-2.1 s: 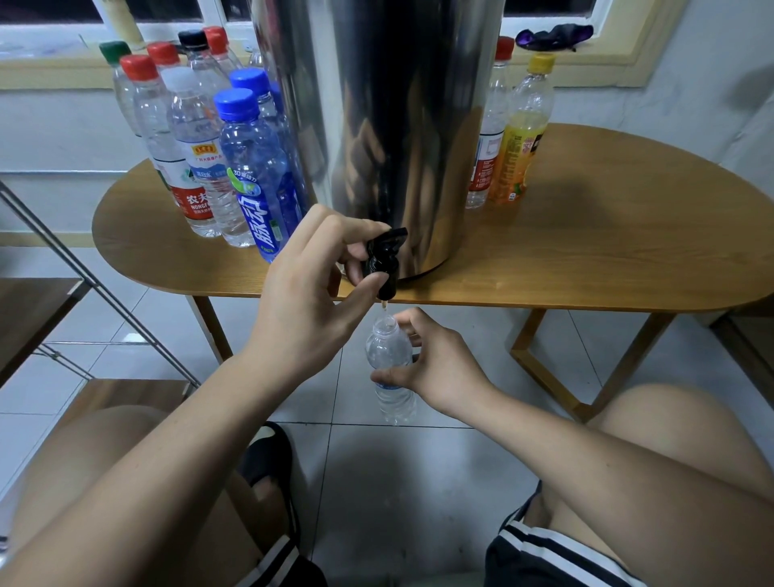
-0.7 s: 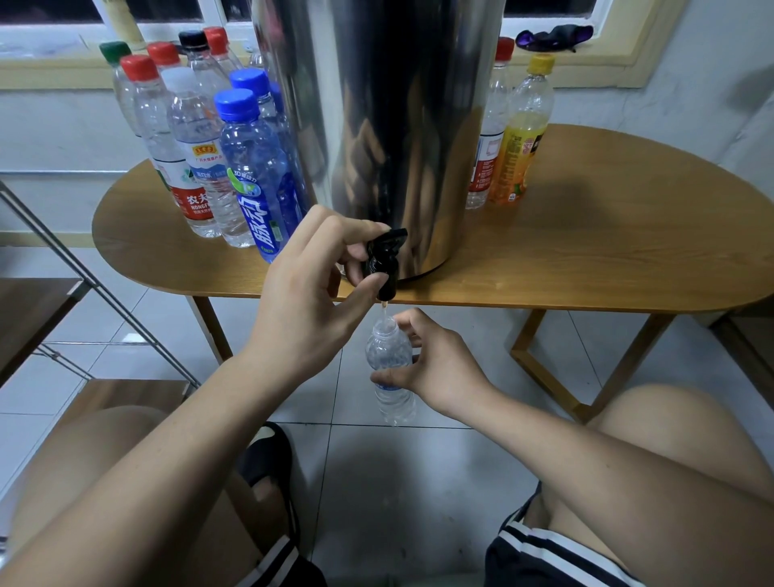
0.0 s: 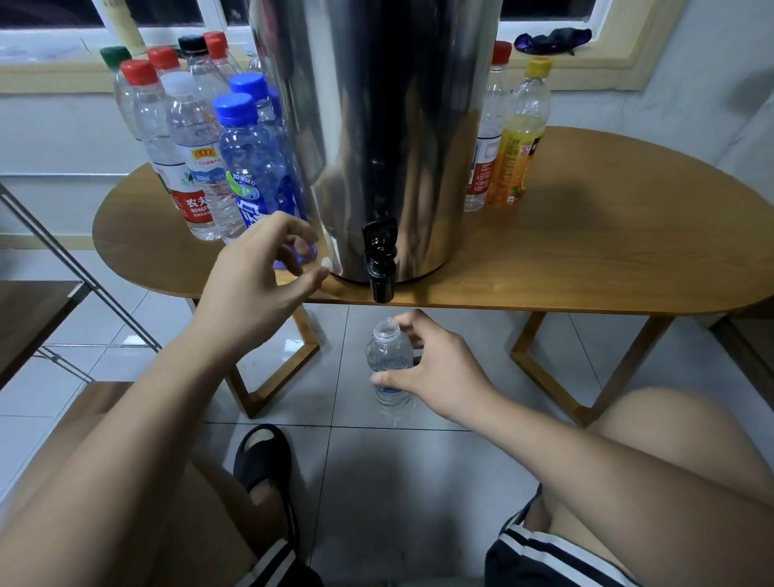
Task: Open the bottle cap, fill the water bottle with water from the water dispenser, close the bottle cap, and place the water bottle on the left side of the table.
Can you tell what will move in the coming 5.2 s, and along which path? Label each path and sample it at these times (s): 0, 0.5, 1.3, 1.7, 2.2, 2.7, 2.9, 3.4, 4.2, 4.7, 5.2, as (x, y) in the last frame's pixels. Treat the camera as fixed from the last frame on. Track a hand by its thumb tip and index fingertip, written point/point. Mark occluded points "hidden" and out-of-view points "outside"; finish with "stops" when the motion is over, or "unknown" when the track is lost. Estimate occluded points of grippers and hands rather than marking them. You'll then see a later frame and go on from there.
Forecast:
clear water bottle with blue and white label: (391, 368) (393, 371) (389, 390) (392, 391) (394, 390) (394, 389) (395, 387) (402, 372) (305, 313) (137, 186) (108, 166)
white bottle cap: hidden (309, 285) (374, 342) (377, 346) (381, 349) (380, 341) (383, 339) (403, 318) (287, 234) (75, 90) (53, 83)
left hand: (324, 272)/(314, 248) (321, 292)/(318, 274) (395, 361)/(372, 340) (388, 369)/(390, 342) (381, 367)/(392, 346) (395, 354)/(384, 342) (392, 355)/(386, 335) (383, 401)/(375, 350) (314, 340)/(310, 292) (166, 196)/(136, 194) (133, 172)/(100, 160)
right hand: (370, 380)/(392, 333) (373, 384)/(392, 338) (366, 402)/(383, 354) (368, 401)/(381, 347) (369, 399)/(384, 351) (372, 399)/(382, 347) (375, 397)/(386, 348) (384, 376)/(403, 329) (378, 382)/(390, 329) (376, 382)/(385, 346) (384, 381)/(389, 352)

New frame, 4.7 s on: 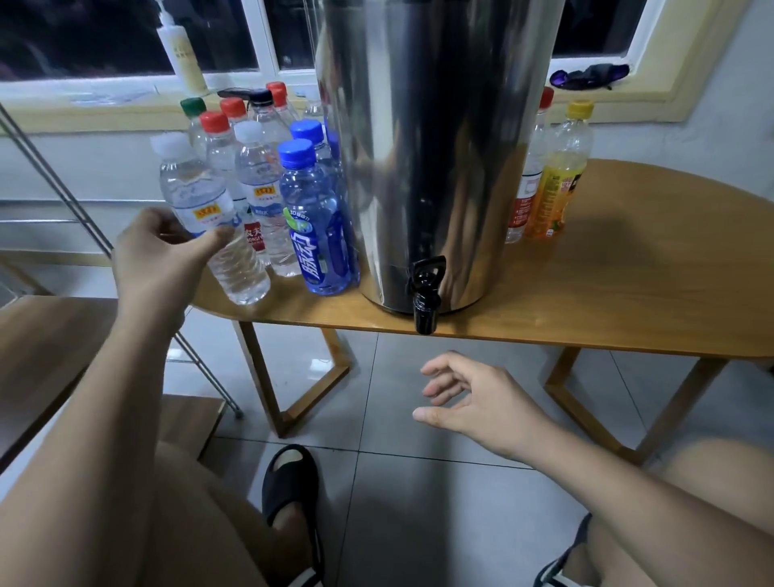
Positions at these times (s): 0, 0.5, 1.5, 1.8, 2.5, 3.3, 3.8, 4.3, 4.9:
clear water bottle with blue and white label: (212, 224) (185, 204) (195, 196) stops
white bottle cap: (171, 144) (148, 135) (161, 128) stops
orange-labelled juice bottle: (560, 176) (560, 176) (560, 176) (560, 176) (561, 174) (510, 301) (451, 415) (446, 440) (456, 452)
yellow bottle cap: (579, 109) (579, 109) (579, 109) (579, 109) (580, 111) (535, 210) (432, 348) (422, 376) (430, 380)
left hand: (230, 230)/(204, 227) (201, 207)/(174, 196) (321, 314)/(313, 301) (349, 327)/(351, 318) (374, 336)/(378, 322) (377, 338)/(377, 326) (411, 377)/(415, 353) (422, 388)/(420, 373) (418, 386)/(429, 368)
right hand: (416, 413)/(424, 376) (423, 412)/(428, 383) (461, 349)/(463, 334) (518, 270)/(520, 262) (536, 214)/(565, 187) (489, 365)/(505, 308) (448, 465)/(455, 406) (436, 448)/(440, 377) (435, 448)/(443, 383)

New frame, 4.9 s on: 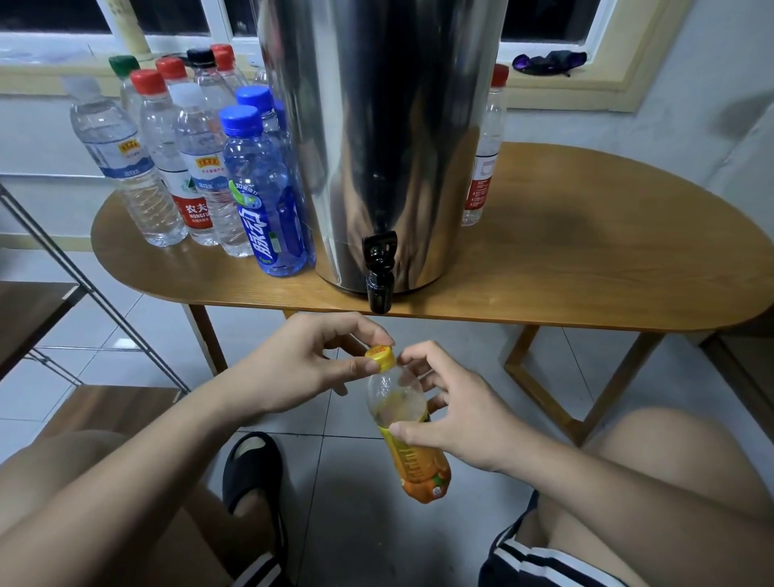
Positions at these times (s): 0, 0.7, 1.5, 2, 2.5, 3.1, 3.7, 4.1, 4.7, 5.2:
orange-labelled juice bottle: (408, 428) (417, 424) (415, 422) (418, 421) (417, 414) (409, 414) (410, 404) (403, 388) (395, 377) (393, 381)
yellow bottle cap: (380, 357) (378, 361) (375, 359) (377, 364) (379, 360) (360, 352) (294, 280) hidden hidden hidden
left hand: (372, 365)/(383, 348) (393, 368)/(366, 360) (395, 368)/(369, 357) (378, 376)/(385, 357) (370, 378)/(386, 350) (374, 354)/(356, 349) (304, 289)/(297, 268) (327, 269)/(312, 253) (384, 299)/(366, 243) (385, 299)/(370, 247)
right hand: (389, 427)/(398, 362) (393, 428)/(398, 367) (392, 426)/(399, 365) (392, 426)/(400, 365) (393, 421)/(400, 358) (387, 422)/(393, 363) (391, 409)/(405, 352) (386, 391)/(405, 337) (375, 380)/(400, 325) (374, 383)/(397, 328)

